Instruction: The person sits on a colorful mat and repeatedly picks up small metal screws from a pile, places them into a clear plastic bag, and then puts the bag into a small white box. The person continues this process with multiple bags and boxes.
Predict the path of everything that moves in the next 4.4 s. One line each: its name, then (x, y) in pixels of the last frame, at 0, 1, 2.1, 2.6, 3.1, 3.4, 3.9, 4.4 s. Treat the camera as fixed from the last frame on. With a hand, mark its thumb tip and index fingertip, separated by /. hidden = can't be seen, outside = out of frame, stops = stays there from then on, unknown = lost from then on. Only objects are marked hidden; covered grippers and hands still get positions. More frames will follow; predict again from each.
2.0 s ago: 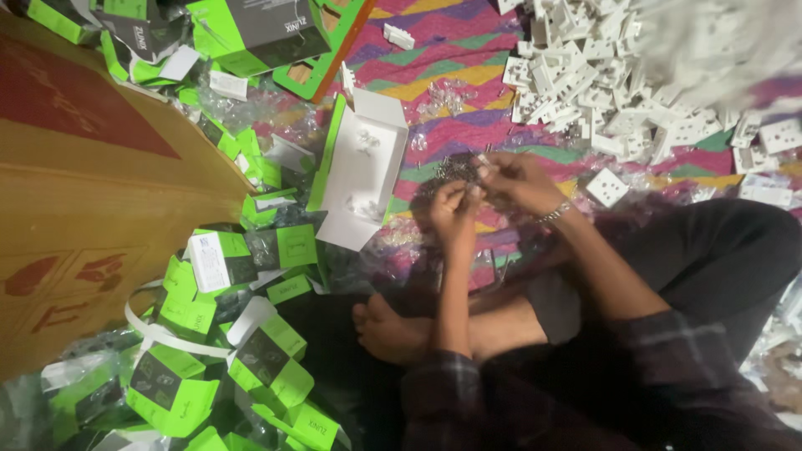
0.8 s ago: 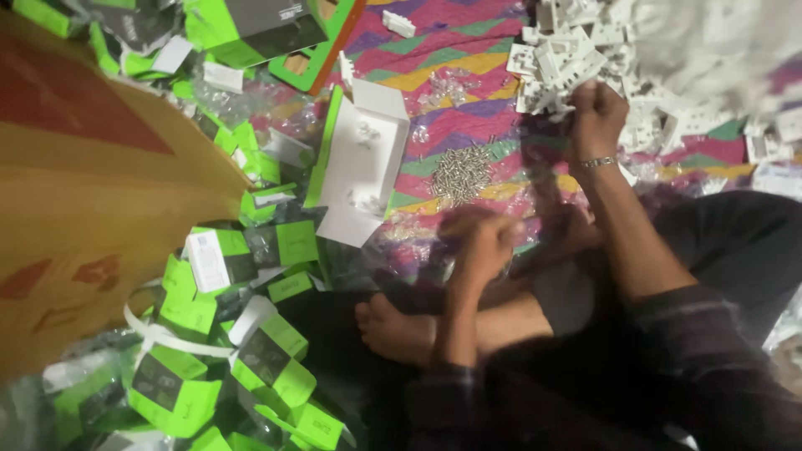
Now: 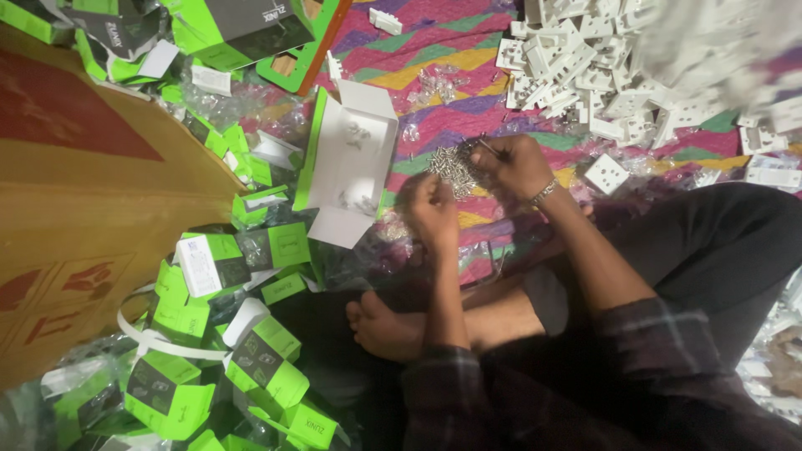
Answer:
small clear plastic bag: (442, 190) (456, 179) (447, 178) (452, 176) (482, 172) (467, 177) stops
long metal screw: (489, 148) (465, 166) hidden hidden hidden hidden hidden hidden
left hand: (445, 186)/(438, 177) (456, 180)/(455, 172) (450, 173)/(447, 171) (454, 176)/(458, 173) (479, 172)/(487, 173) (465, 175)/(467, 173) (451, 174)/(450, 168) (457, 176)/(455, 168)
right hand: (474, 156)/(480, 166) (457, 182)/(456, 175) (553, 122)/(557, 112) (433, 129)/(436, 120) (492, 174)/(493, 176) (477, 154)/(477, 174) (477, 175)/(473, 171) (473, 187)/(474, 182)

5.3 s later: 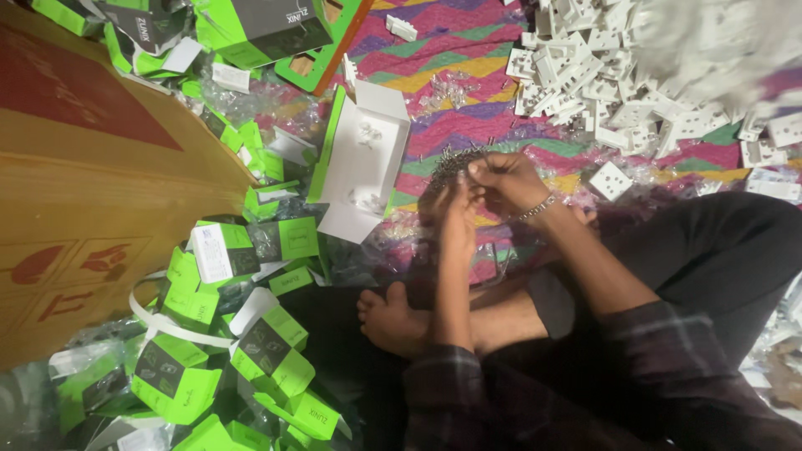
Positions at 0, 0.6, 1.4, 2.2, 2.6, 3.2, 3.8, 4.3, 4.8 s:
small clear plastic bag: (467, 179) (459, 183) (463, 182) (471, 184) (479, 185) (488, 178) (476, 179) (467, 179) (479, 181)
long metal screw: hidden hidden hidden hidden (473, 105) (503, 165) (498, 166) (489, 163) (492, 169)
left hand: (463, 181)/(468, 174) (459, 182)/(463, 178) (465, 182)/(460, 178) (471, 180)/(482, 203) (481, 182)/(494, 197) (489, 179)/(489, 170) (478, 181)/(477, 176) (462, 174)/(470, 174) (483, 183)/(470, 160)
right hand: (475, 172)/(471, 176) (461, 182)/(451, 182) (501, 134)/(500, 155) (526, 185)/(518, 166) (466, 123)/(473, 100) (496, 189)/(494, 188) (486, 177)/(485, 178) (491, 175)/(487, 157) (485, 184)/(487, 180)

